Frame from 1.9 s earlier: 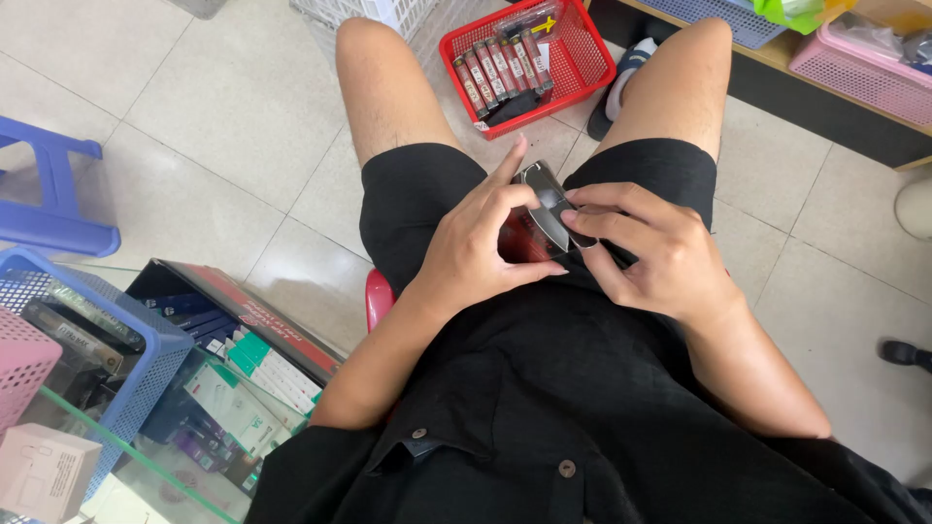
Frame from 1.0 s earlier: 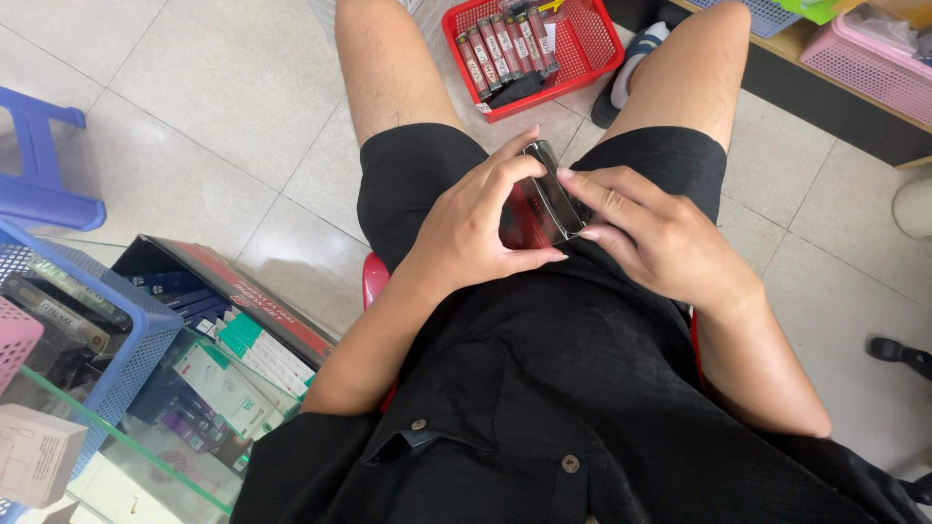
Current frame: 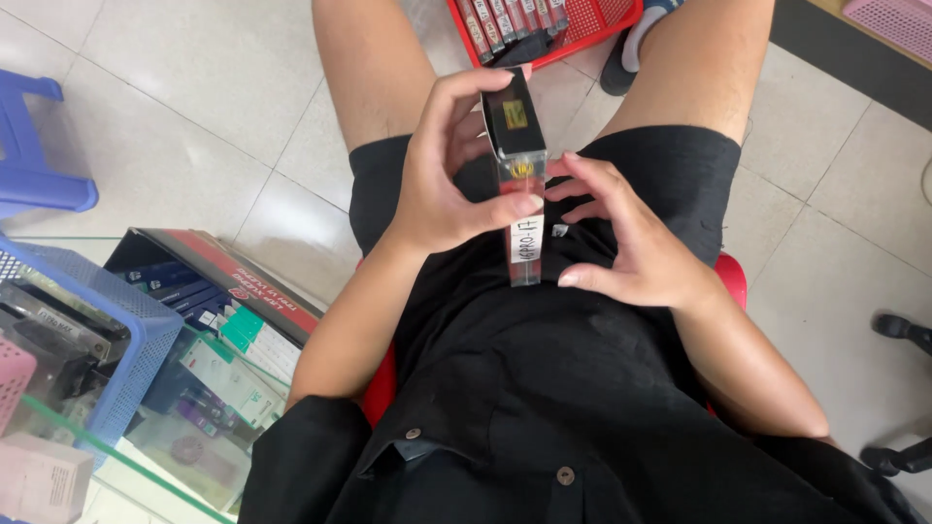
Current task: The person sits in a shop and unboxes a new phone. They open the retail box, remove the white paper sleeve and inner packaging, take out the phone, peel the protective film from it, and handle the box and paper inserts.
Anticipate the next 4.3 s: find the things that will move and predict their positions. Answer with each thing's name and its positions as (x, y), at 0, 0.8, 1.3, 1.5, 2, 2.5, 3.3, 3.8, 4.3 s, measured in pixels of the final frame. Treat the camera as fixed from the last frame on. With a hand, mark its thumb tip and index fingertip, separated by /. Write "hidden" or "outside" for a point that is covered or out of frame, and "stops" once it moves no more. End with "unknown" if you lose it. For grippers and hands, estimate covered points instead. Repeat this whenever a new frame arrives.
red and black screen protector box: (517, 175) outside outside outside outside outside outside stops
red and black screen protector box: hidden hidden hidden hidden hidden outside outside outside (548, 128)
left hand: (536, 204)/(497, 89) outside outside outside outside outside outside outside (492, 83)/(489, 68)
right hand: (560, 285)/(568, 154) outside outside outside outside outside outside outside (622, 153)/(630, 88)

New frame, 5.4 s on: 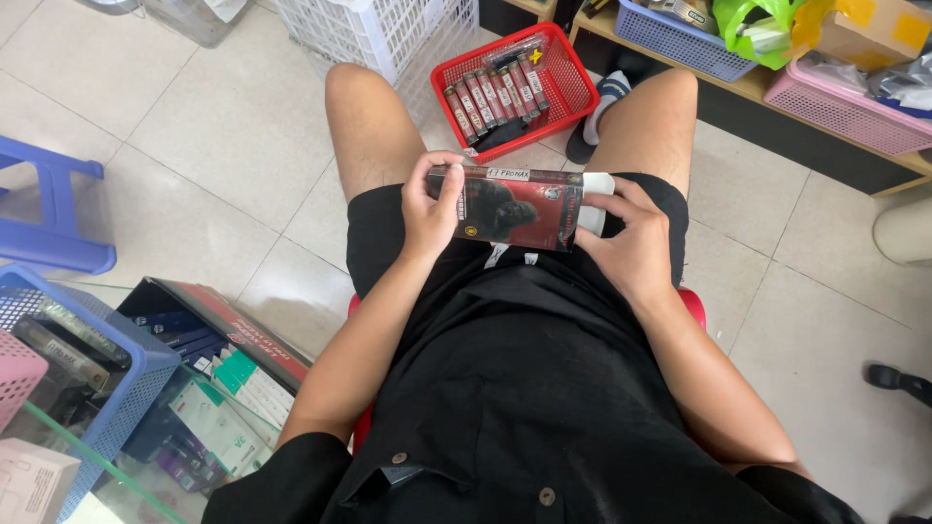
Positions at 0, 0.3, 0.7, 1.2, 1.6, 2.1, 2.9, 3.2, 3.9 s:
red and black screen protector box: (513, 207) (512, 215) (492, 191) (402, 222) (394, 233) (388, 238) (381, 229) (404, 220) (458, 249)
white paper sleeve: hidden hidden (635, 184) (621, 266) (647, 265) (656, 262) (608, 295) (668, 302) (514, 288)
left hand: (459, 168)/(463, 163) (468, 184)/(460, 176) (419, 163)/(427, 159) (349, 171)/(367, 188) (343, 188)/(343, 194) (369, 204)/(345, 169) (436, 271)/(451, 206) (455, 255)/(464, 168) (525, 273)/(499, 188)
right hand: (571, 228)/(581, 200) (568, 240)/(568, 222) (688, 191)/(683, 191) (687, 265)/(683, 266) (694, 272)/(698, 271) (713, 262)/(714, 260) (658, 310)/(659, 318) (709, 295)/(733, 289) (560, 284)/(562, 272)

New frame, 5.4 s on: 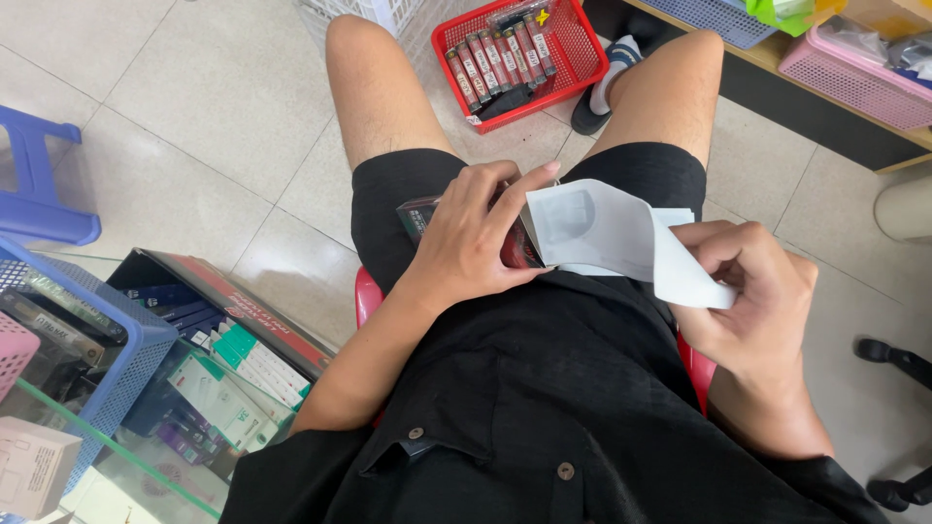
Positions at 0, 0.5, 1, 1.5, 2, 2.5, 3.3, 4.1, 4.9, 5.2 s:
white paper sleeve: (626, 233) (629, 223) (631, 234) (613, 253) (679, 255) (627, 223) (616, 200) (602, 208) (562, 212) (550, 210)
left hand: (549, 267)/(551, 163) (544, 271)/(541, 152) (547, 269)/(539, 148) (542, 260)/(525, 139) (542, 259)/(528, 142) (543, 262)/(541, 150) (544, 259)/(533, 143) stops
right hand: (668, 256)/(708, 265) (675, 233)/(715, 245) (665, 253)/(724, 262) (589, 250)/(621, 216) (606, 229)/(606, 223) (575, 222)/(582, 205) (581, 225)/(593, 199) (573, 219)/(610, 158) (572, 240)/(588, 219) (565, 257)/(566, 205)

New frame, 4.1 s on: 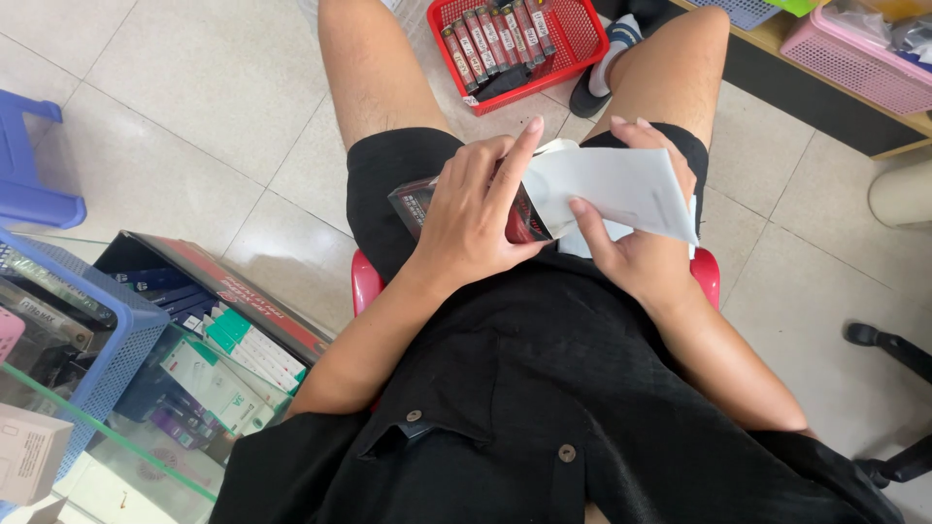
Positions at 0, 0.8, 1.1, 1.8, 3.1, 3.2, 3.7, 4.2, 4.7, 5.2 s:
red and black screen protector box: (466, 213) (464, 209) (465, 207) (468, 211) (441, 229) (422, 244) (414, 244) (406, 244) stops
white paper sleeve: (604, 191) (563, 196) (551, 193) hidden hidden hidden hidden hidden hidden hidden
white paper sleeve: (585, 243) (585, 243) (585, 243) (585, 243) (626, 225) (628, 229) (629, 229) (622, 239) (625, 240) (622, 247)
left hand: (548, 241)/(532, 120) (547, 237)/(532, 119) (549, 234)/(533, 116) (546, 246)/(545, 129) (514, 265)/(516, 134) (500, 271)/(491, 161) (553, 257)/(562, 174) (537, 238)/(572, 201) (548, 253)/(571, 212) (551, 263)/(574, 216)
right hand: (575, 203)/(614, 139) (574, 224)/(590, 202) (567, 241)/(568, 188) (565, 234)/(574, 208) (603, 232)/(617, 173) (632, 248)/(650, 184) (672, 223)/(685, 203) (644, 245)/(663, 211) (641, 239)/(654, 219) (626, 246)/(638, 211)

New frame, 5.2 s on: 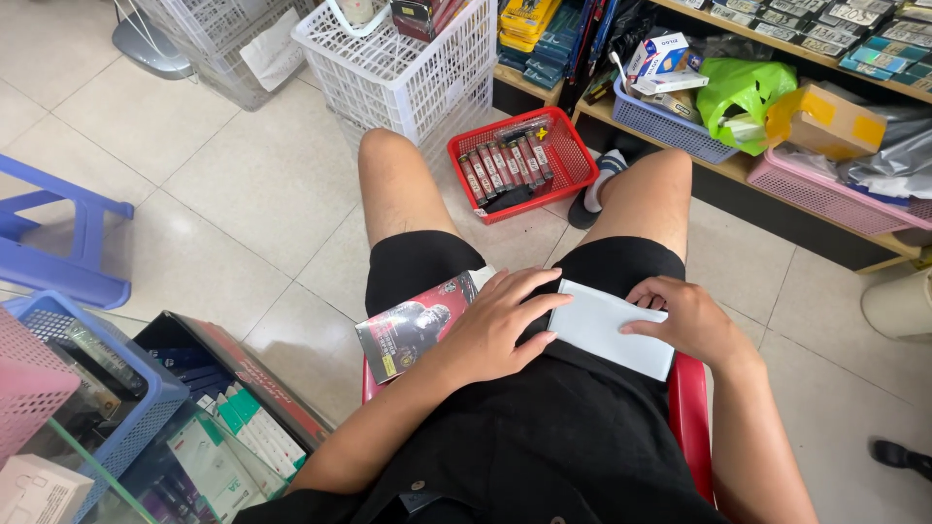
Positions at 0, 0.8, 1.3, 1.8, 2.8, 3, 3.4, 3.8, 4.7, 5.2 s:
white paper sleeve: (613, 327) (624, 321) (582, 334) (569, 318) (567, 343) (569, 338) (572, 341) (577, 329) (578, 334) (556, 346)
left hand: (550, 338)/(569, 297) (556, 335)/(571, 292) (552, 342)/(580, 290) (560, 361)/(593, 314) (559, 381)/(599, 334) (555, 376)/(597, 333) (555, 380)/(596, 336) (548, 365)/(585, 350) (555, 378)/(593, 339) (537, 412)/(592, 328)
right hand: (621, 330)/(631, 299) (635, 312)/(638, 301) (611, 333)/(604, 314) (627, 307)/(627, 275) (614, 337)/(617, 320) (614, 323)/(618, 310) (632, 327)/(633, 311) (632, 342)/(620, 326) (621, 322)/(625, 308) (622, 327)/(630, 312)

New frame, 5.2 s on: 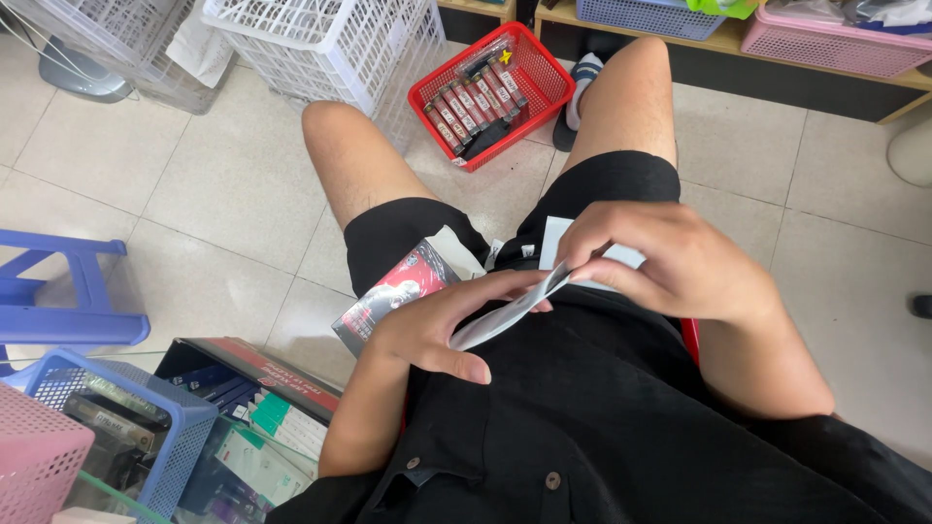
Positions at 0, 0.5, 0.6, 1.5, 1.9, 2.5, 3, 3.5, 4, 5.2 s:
white paper sleeve: (507, 311) (522, 308) (516, 319) (474, 270) (449, 303) (441, 302) (431, 306) (450, 313) (436, 261) (430, 244)
black glossy screen protector: (548, 282) (534, 306) (529, 306) (552, 243) (503, 249) (456, 206) (456, 233) (499, 266) (595, 252) (480, 279)
left hand: (502, 383)/(551, 278) (516, 358)/(555, 305) (518, 360)/(561, 300) (477, 272)/(518, 237) (445, 273)/(534, 274) (414, 241)/(476, 228) (398, 251)/(498, 252) (421, 292)/(525, 299) (430, 228)/(416, 170) (441, 247)/(434, 234)
right hand: (577, 273)/(582, 256) (559, 305)/(543, 289) (564, 298)/(558, 284) (628, 163)/(626, 163) (554, 175)/(558, 150) (484, 368)/(434, 312) (502, 303)/(444, 219) (533, 220)/(539, 202) (691, 177)/(656, 177) (488, 276)/(497, 253)

